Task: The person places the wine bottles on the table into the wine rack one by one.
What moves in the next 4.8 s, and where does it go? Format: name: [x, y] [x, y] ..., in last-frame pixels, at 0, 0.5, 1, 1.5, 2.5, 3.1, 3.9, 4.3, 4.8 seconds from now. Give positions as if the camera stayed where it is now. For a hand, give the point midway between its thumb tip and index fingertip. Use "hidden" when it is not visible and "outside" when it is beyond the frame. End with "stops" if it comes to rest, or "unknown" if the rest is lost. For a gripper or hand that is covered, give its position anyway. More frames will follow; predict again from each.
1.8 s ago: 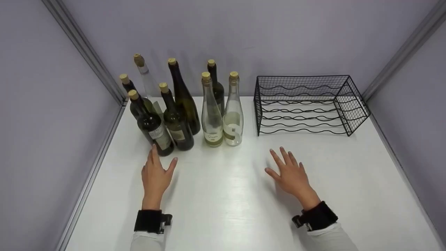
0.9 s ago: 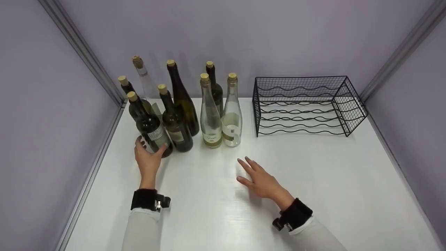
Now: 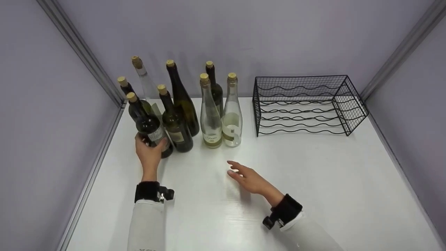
green wine bottle with white label: [151, 130] [151, 135] [155, 142] [181, 148] [201, 162] [210, 167] [224, 166] [233, 165] [255, 163]
left hand: [156, 133] [156, 138] [160, 147] [176, 151] [196, 160] [207, 165] [220, 163] [231, 164] [235, 164]
right hand: [228, 165] [230, 166] [234, 157] [241, 150] [233, 155] [235, 172] [249, 171] [258, 170] [281, 170]

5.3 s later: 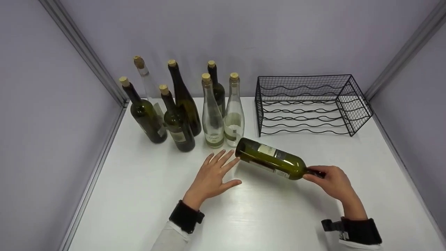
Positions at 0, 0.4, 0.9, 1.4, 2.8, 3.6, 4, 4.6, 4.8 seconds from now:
green wine bottle with white label: [279, 161] [292, 161] [313, 157] [332, 156] [355, 148] [349, 133] [345, 128] [342, 122] [341, 120]
left hand: [240, 168] [244, 169] [251, 168] unknown
right hand: [305, 172] [318, 173] [337, 173] [355, 174] [373, 169] [359, 154] [352, 148] [349, 142] [348, 140]

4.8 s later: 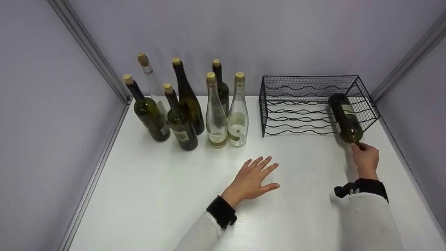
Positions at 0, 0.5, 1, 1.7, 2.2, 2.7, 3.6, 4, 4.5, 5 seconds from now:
right hand: [353, 142] [350, 138] [352, 138] [354, 138] [354, 139] [338, 139] [281, 149] [264, 154] [250, 158] [239, 161]

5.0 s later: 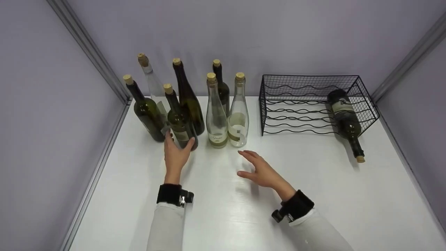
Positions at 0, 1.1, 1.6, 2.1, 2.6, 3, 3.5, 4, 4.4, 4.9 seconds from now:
green wine bottle with brown and cream label: [181, 123] [181, 123] [188, 128] [202, 136] [206, 145] [208, 147] [214, 153] [220, 158] [226, 158] [235, 162]
left hand: [182, 133] [183, 126] [190, 133] [195, 139] [200, 144] [202, 145] [211, 150] [218, 155] [223, 156] [234, 161]
right hand: [238, 161] [229, 157] [231, 157] [235, 152] [239, 149] [239, 154] [240, 159] [245, 164] [252, 167] [261, 168]

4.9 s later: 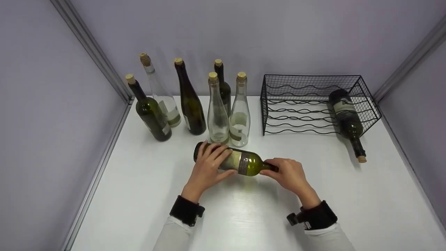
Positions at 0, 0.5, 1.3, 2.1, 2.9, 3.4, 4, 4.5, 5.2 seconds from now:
green wine bottle with brown and cream label: [237, 161] [257, 161] [285, 158] [305, 154] [320, 149] [328, 146] [333, 142] [333, 135] [327, 126]
left hand: [235, 160] [242, 161] [260, 170] [269, 172] unknown
right hand: [262, 168] [281, 167] [310, 168] [328, 167] [341, 165] [348, 164] [348, 162] [344, 156] [334, 147]

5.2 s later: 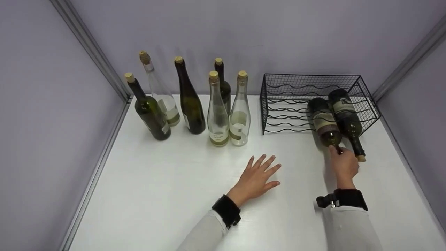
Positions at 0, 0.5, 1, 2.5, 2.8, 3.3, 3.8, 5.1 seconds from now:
right hand: [333, 146] [327, 147] [326, 145] [328, 138] [329, 138] [319, 137] [293, 141] [249, 154]

